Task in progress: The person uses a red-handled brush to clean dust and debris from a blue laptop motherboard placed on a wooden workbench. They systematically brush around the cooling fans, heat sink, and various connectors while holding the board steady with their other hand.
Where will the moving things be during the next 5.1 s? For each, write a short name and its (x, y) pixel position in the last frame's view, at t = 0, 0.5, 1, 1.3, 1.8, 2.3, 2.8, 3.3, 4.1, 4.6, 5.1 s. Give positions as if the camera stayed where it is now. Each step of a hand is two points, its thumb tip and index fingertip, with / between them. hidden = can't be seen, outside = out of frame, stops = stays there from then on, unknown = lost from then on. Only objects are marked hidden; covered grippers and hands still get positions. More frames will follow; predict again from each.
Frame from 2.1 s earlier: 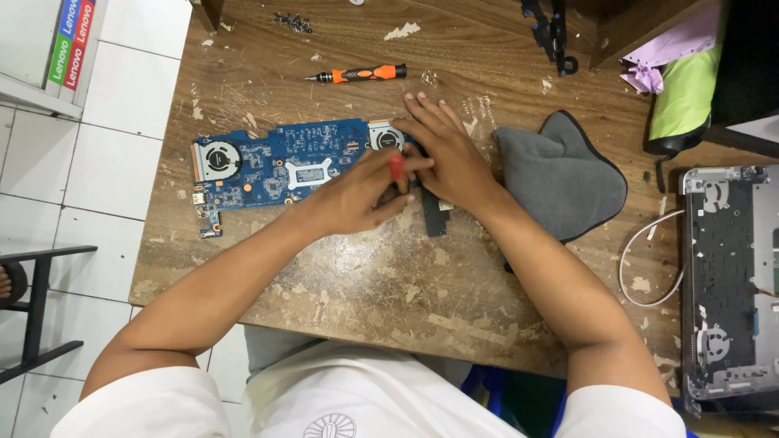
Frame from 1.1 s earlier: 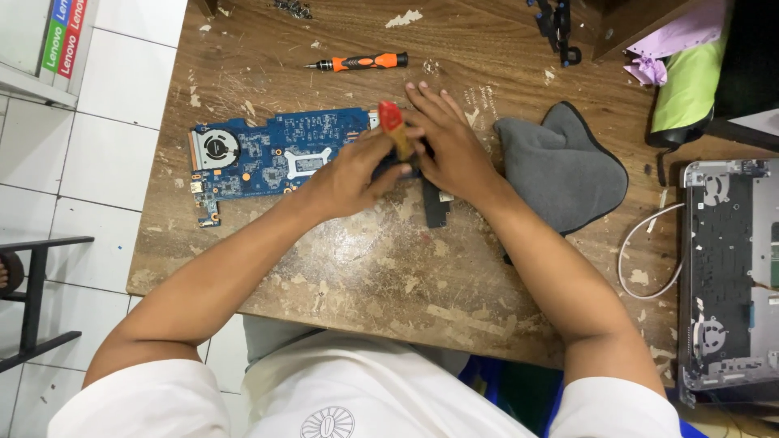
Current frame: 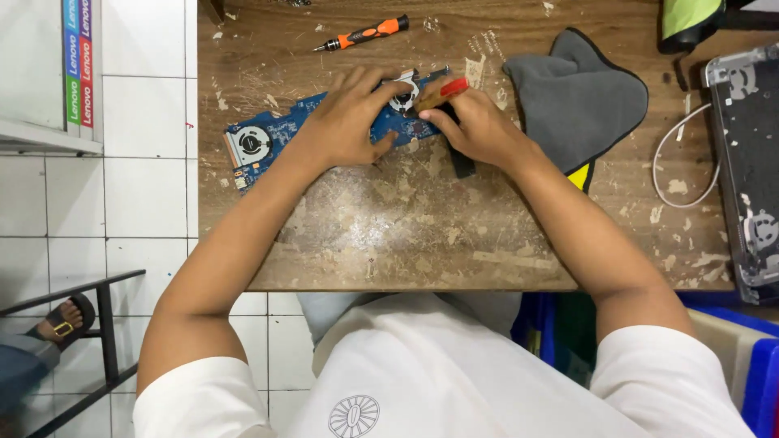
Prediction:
red-handled brush: (438, 97) (438, 97) (429, 114) (429, 119) (437, 118) (432, 118) (441, 122) (485, 82) (476, 86) (478, 87) (469, 90)
blue laptop motherboard: (344, 124) (342, 120) (343, 121) (343, 123) (342, 123) (344, 123) (343, 123) (344, 121) (358, 146) stops
left hand: (393, 137)/(408, 87) (398, 136)/(409, 88) (398, 136)/(405, 91) (398, 136)/(405, 93) (397, 135)/(404, 94) (398, 136)/(405, 94) (398, 137)/(405, 93) (398, 151)/(389, 75) (406, 181)/(413, 101) (405, 183)/(403, 124) (404, 183)/(401, 126)
right hand: (423, 114)/(422, 105) (423, 111)/(417, 103) (426, 134)/(435, 137) (424, 127)/(419, 120) (428, 128)/(426, 121) (428, 129)/(425, 125) (434, 144)/(431, 141) (463, 103)/(465, 89) (448, 105)/(458, 93) (444, 110)/(447, 99) (435, 111)/(441, 101)

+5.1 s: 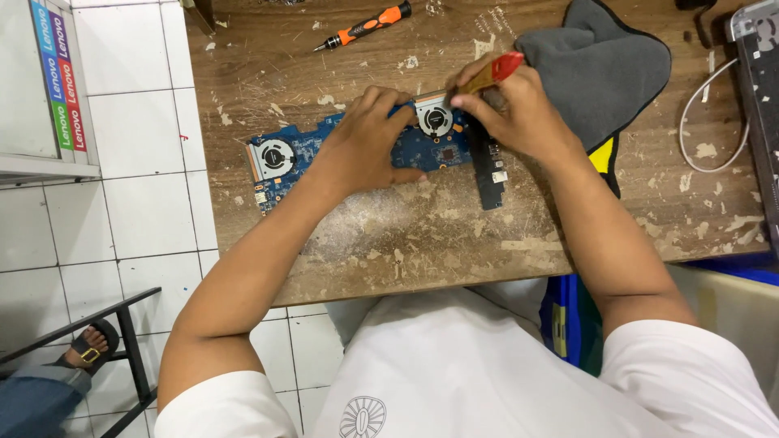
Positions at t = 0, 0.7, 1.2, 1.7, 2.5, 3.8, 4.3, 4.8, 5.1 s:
red-handled brush: (486, 78) (432, 93) (418, 91) (429, 95) (432, 79) (454, 82) (453, 77) (449, 82) (444, 72)
left hand: (423, 181)/(413, 121) (449, 120)/(430, 107) (447, 101)/(431, 100) (461, 104)/(449, 92) (450, 103)/(442, 71) (442, 160)/(426, 79) (442, 159)/(425, 84) (441, 149)/(425, 88) (440, 151)/(421, 94)
right hand: (451, 103)/(456, 92) (506, 143)/(527, 101) unknown

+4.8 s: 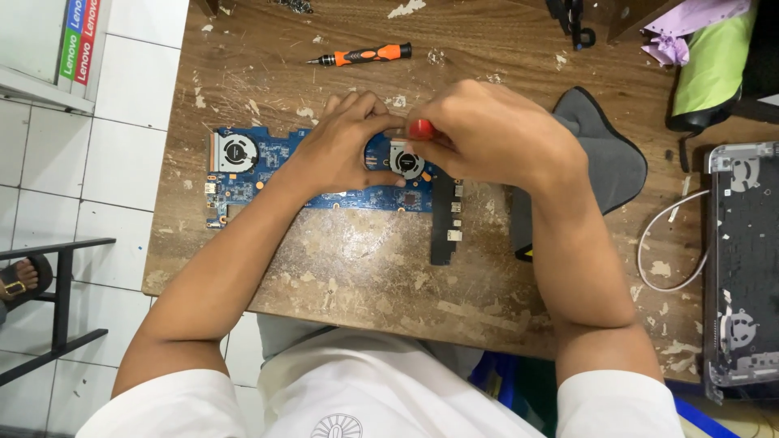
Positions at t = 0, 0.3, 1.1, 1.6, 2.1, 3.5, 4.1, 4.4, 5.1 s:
red-handled brush: (419, 131) (415, 121) (408, 131) (409, 129) (419, 125) (416, 138) (428, 138) (443, 120) (436, 124)
left hand: (404, 191)/(406, 129) (403, 192)/(401, 133) (401, 191)/(393, 143) (401, 187)/(396, 140) (393, 179)/(405, 133) (382, 157)/(404, 132) stops
right hand: (418, 145)/(450, 149) (406, 138)/(440, 144) (397, 151)/(400, 153) (403, 146)/(413, 148) (411, 141)/(459, 144) (415, 159)/(451, 159) (422, 159)/(455, 157) (437, 137)/(466, 142) (436, 150)/(455, 150)

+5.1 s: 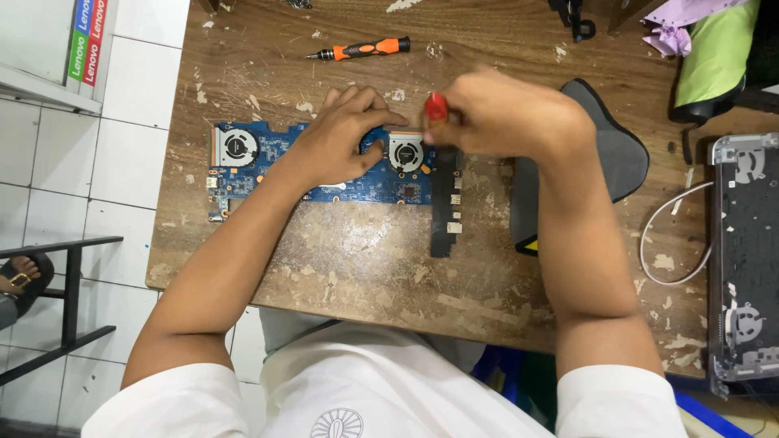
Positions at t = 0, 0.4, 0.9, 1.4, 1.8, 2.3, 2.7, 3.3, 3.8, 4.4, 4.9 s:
red-handled brush: (435, 114) (449, 106) (457, 101) (449, 147) (396, 159) (245, 172) (236, 176) (214, 201) (218, 210) (219, 203) (228, 183)
blue laptop motherboard: (330, 162) (331, 163) (329, 162) (328, 164) (328, 164) (329, 161) (314, 160) (301, 167) (304, 165) stops
left hand: (382, 147)/(404, 122) (378, 145)/(404, 121) (379, 147)/(404, 122) (284, 124)/(290, 109) (245, 205)/(201, 162) (239, 204)/(205, 157) (215, 237)/(185, 160) (186, 223)/(170, 167) (184, 211)/(180, 165) (185, 225)/(179, 164) (183, 221)/(184, 164)
right hand: (435, 140)/(454, 140) (449, 130)/(482, 132) (454, 118)/(468, 124) (440, 173)/(441, 169) (399, 187)/(409, 182) (246, 196)/(268, 184) (223, 199)/(232, 191) (196, 219)/(199, 216) (206, 224)/(206, 221) (201, 217)/(202, 211) (208, 193)/(202, 188)

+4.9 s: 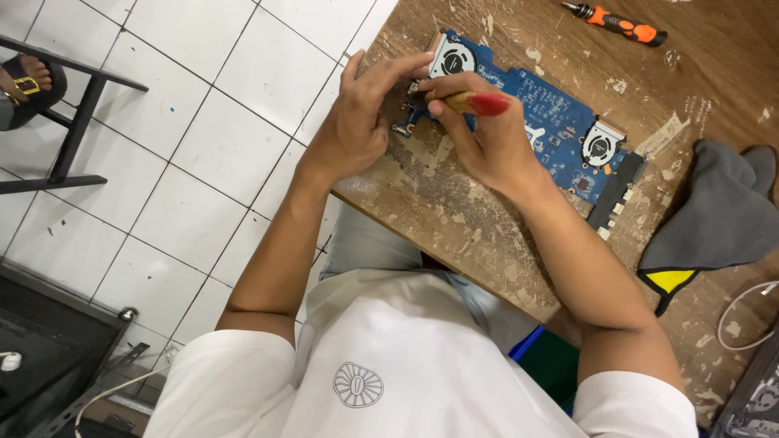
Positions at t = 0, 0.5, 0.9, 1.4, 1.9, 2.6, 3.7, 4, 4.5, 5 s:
red-handled brush: (463, 102) (445, 109) (465, 138) (584, 184) (639, 186) (667, 177) (714, 181) (754, 180) (704, 194) (693, 196)
blue laptop motherboard: (525, 117) (524, 117) (525, 120) (533, 124) (580, 128) (639, 116) (665, 83) (657, 90) (654, 99) (651, 101)
left hand: (369, 118)/(429, 60) (369, 120)/(429, 60) (377, 115)/(434, 66) (402, 128)/(483, 64) (468, 184)/(518, 94) (575, 237)/(594, 156) (600, 201)/(619, 127) (600, 203)/(628, 135) (607, 188)/(643, 151) (603, 189)/(640, 151)
right hand: (432, 102)/(430, 95) (423, 110)/(420, 102) (438, 148)/(436, 134) (554, 184)/(546, 197) (603, 187)/(601, 181) (631, 181)/(639, 172) (685, 176)/(697, 160) (717, 176)/(724, 164) (670, 181)/(676, 184) (654, 184)/(668, 185)

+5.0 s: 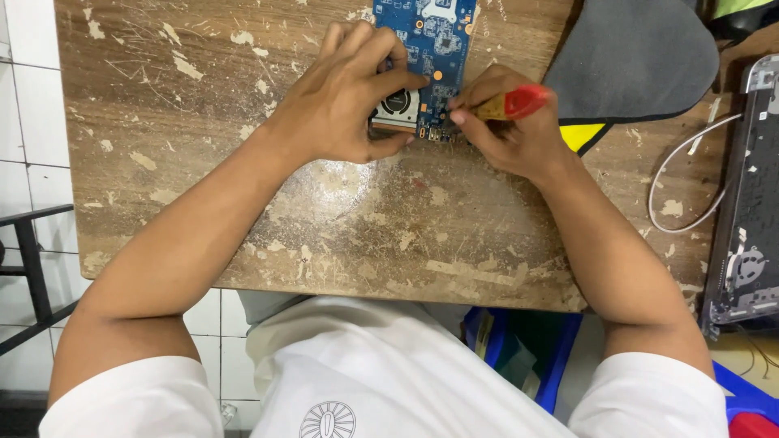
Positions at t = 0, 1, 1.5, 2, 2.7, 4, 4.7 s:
red-handled brush: (499, 107) (485, 132) (484, 140) (462, 150) (472, 132) (526, 103) (521, 105)
right hand: (452, 114)/(465, 108) (442, 137)/(458, 137) (440, 145)/(453, 142) (421, 155)/(436, 142) (429, 141)/(440, 129) (454, 104)/(486, 108) (466, 100)/(496, 126)

